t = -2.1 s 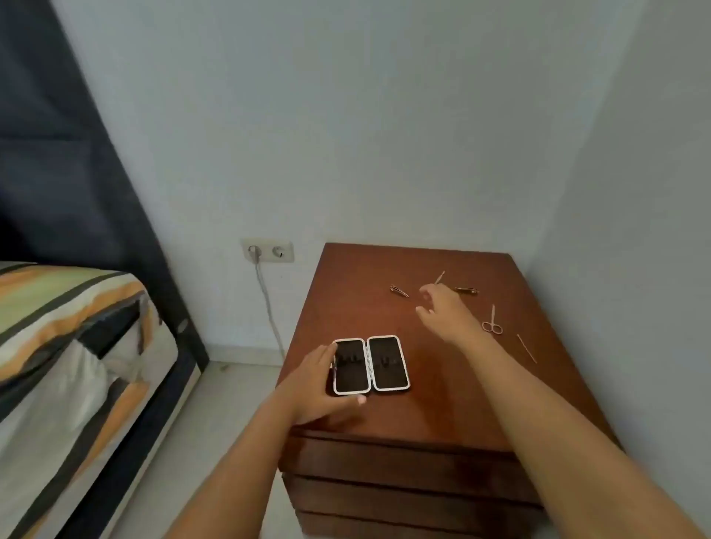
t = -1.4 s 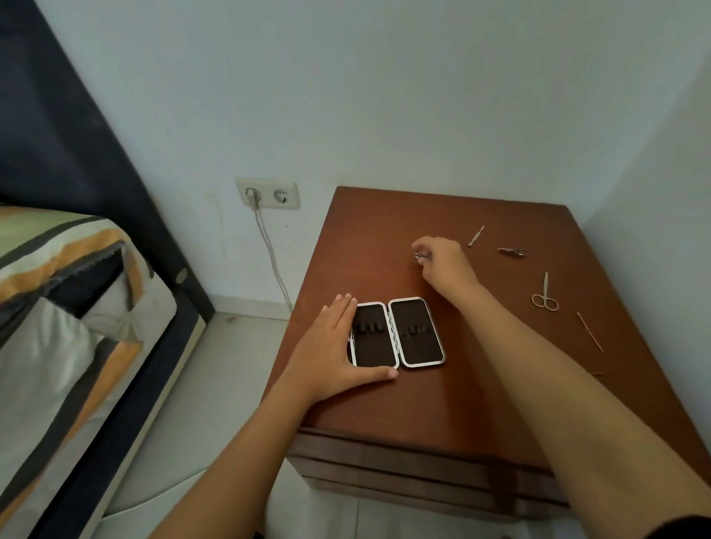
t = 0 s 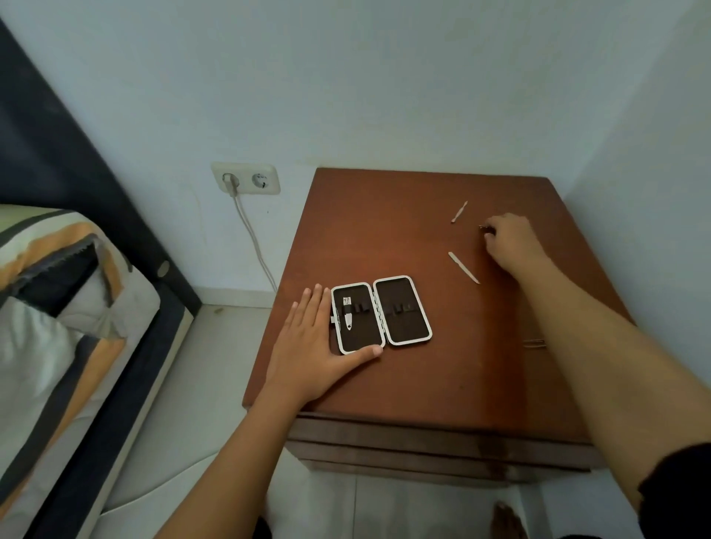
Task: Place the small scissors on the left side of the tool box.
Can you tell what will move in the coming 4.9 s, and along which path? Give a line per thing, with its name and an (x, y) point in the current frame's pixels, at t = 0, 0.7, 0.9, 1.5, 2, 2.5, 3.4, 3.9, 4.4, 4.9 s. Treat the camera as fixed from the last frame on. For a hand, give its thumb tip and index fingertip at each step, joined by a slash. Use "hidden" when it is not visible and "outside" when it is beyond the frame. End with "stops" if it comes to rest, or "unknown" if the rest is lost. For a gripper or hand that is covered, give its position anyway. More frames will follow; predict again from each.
slanted silver nail clipper: (487, 229) (364, 288) (366, 290) (367, 310) stops
small scissors: (529, 267) (529, 267) (529, 267) (529, 267) (529, 263) (503, 267) (378, 350) (370, 340) (364, 327) (364, 328)
metal tweezers: (535, 345) (535, 345) (535, 345) (535, 345) (535, 345) (535, 345) (535, 345) (535, 345) (535, 345) (553, 353)
left hand: (378, 346)/(327, 279) (379, 346)/(328, 278) (379, 345)/(327, 278) (379, 346)/(329, 280) (379, 349)/(335, 282) (378, 349)/(335, 282) (359, 354)/(342, 300) stops
right hand: (492, 232)/(487, 224) (360, 285)/(362, 283) (360, 286)/(357, 287) (364, 300)/(360, 296) (527, 263)/(527, 271) (513, 272)/(518, 290) (386, 359)/(395, 365) (380, 337)/(382, 345) (371, 350)/(368, 332) (540, 350)/(539, 325)

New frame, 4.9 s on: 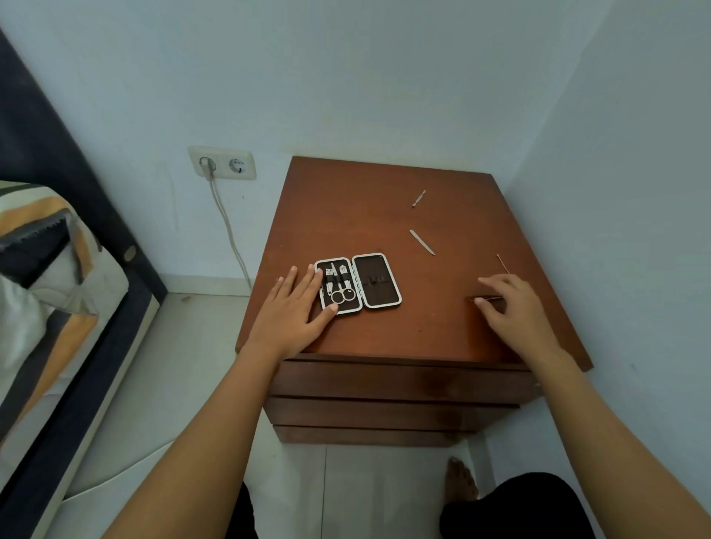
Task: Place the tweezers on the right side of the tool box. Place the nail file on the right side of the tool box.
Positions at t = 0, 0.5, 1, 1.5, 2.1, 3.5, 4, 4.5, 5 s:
metal tweezers: (487, 298) (414, 252) (370, 254) (375, 285) stops
flat metal nail file: (422, 242) (422, 242) (422, 242) (422, 242) hidden (412, 281) (414, 282) (422, 280) (420, 283)
right hand: (479, 301)/(478, 283) (415, 254)/(412, 249) (368, 248)/(362, 231) (373, 281)/(371, 259) (408, 251)/(405, 235) (420, 283)/(420, 290) (423, 286)/(428, 293) (425, 285)/(428, 292) (431, 293)/(430, 290)

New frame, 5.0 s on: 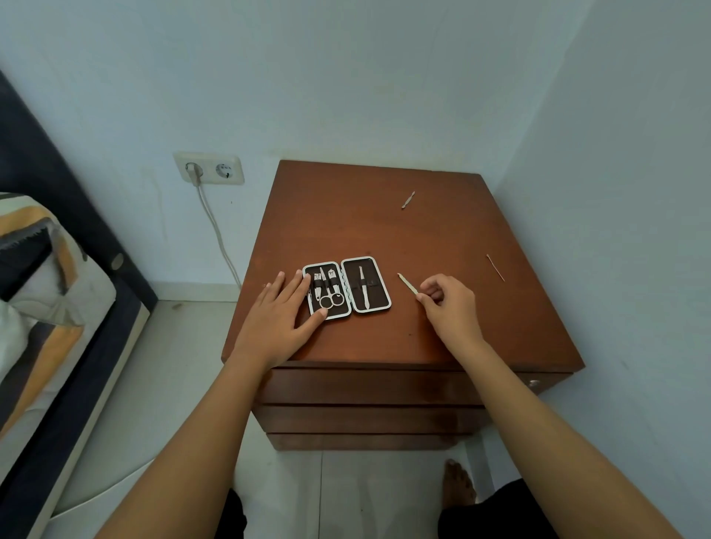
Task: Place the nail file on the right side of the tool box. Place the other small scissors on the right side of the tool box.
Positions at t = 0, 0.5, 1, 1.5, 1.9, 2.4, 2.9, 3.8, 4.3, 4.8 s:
flat metal nail file: (410, 286) (410, 288) (405, 292) (381, 291) (362, 302) (353, 286) stops
short metal cuticle trimmer: (408, 200) (408, 200) (408, 200) (408, 200) (408, 200) (408, 200) (408, 200) (411, 274) (413, 280) (415, 281)
right hand: (421, 296)/(420, 293) (418, 297)/(425, 297) (421, 296)/(420, 300) (395, 303)/(387, 299) (367, 306)/(364, 303) (356, 310)/(356, 294) (384, 233)/(401, 216) (413, 295)/(408, 294) (427, 291)/(429, 290) (427, 288)/(431, 296)

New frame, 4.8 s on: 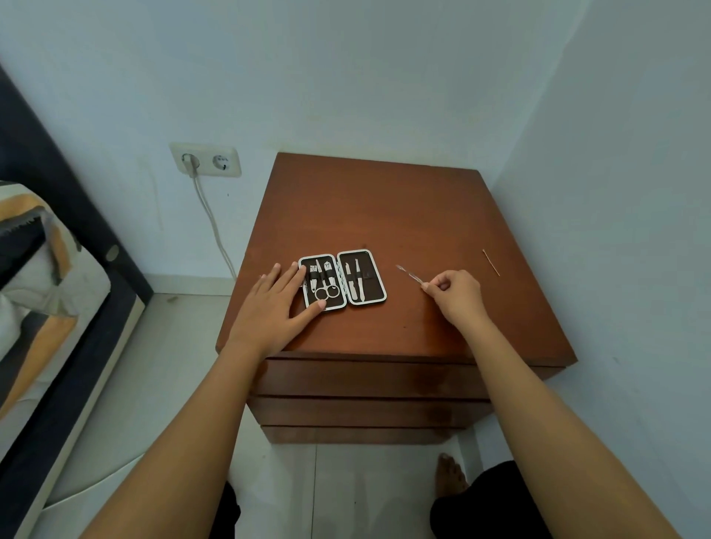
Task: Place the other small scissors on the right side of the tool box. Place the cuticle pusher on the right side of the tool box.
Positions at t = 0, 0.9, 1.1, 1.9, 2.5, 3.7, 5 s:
short metal cuticle trimmer: (411, 275) (378, 288) (379, 290) (369, 276) stops
thin metal cuticle pusher: (491, 262) (491, 262) (491, 262) (491, 262) (491, 262) (474, 264) (366, 283)
right hand: (423, 282)/(427, 290) (393, 298)/(386, 302) (394, 299)/(388, 305) (371, 297)/(375, 275) (367, 300)/(375, 276) (488, 271)/(486, 274) (365, 290)/(365, 282)

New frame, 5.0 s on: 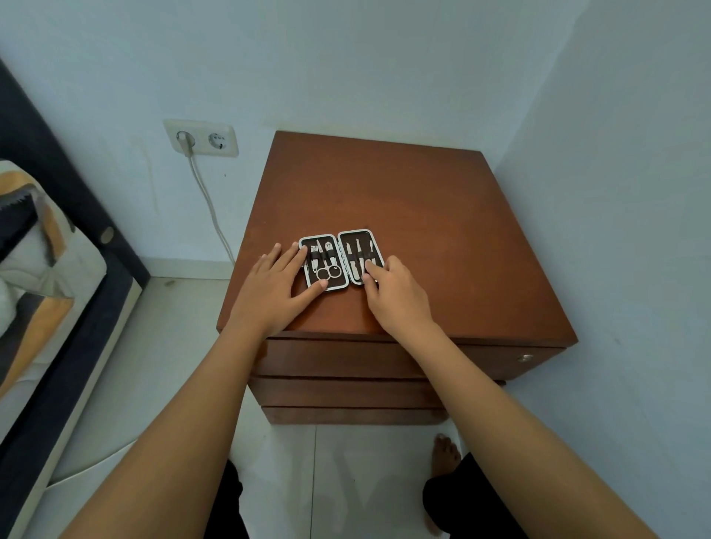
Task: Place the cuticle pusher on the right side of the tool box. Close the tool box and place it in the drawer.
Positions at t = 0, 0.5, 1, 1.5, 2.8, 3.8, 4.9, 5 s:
wooden drawer with lock: (391, 360) (391, 360) (391, 360) (391, 360) (391, 360) (393, 408) (406, 525) (406, 525)
left hand: (323, 281)/(304, 243) (324, 281)/(304, 242) (327, 282)/(305, 242) (330, 281)/(304, 235) (315, 288)/(302, 272) (214, 392)/(215, 375) (311, 312)/(283, 272) (316, 295)/(290, 255)
right hand: (367, 270)/(367, 263) (375, 283)/(373, 271) (373, 275)/(373, 253) (389, 266)/(392, 275) (439, 290)/(440, 278) (586, 402)/(573, 392) (451, 321)/(458, 284) (406, 301)/(410, 260)

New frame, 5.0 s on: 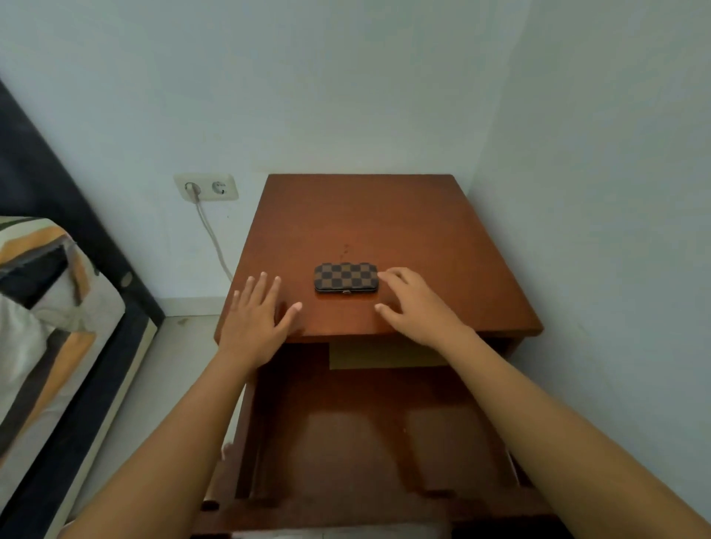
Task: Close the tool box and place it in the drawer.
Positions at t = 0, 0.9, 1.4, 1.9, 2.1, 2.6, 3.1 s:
checkered manicure case: (345, 278) (365, 395) (378, 411) (384, 406) (384, 406) (384, 406) hidden
wooden drawer with lock: (383, 511) (383, 511) (383, 511) (383, 511) (396, 512) (388, 439) (378, 368)
left hand: (298, 302)/(276, 271) (304, 318)/(285, 290) (305, 339)/(285, 310) (340, 522)/(330, 461) outside/(326, 488) (319, 443)/(324, 409) (322, 359)/(317, 327)
right hand: (376, 301)/(379, 266) (355, 418)/(349, 374) (373, 423)/(372, 377) (399, 518)/(393, 475) (413, 533)/(401, 503) (405, 439)/(396, 424) (392, 357)/(394, 325)

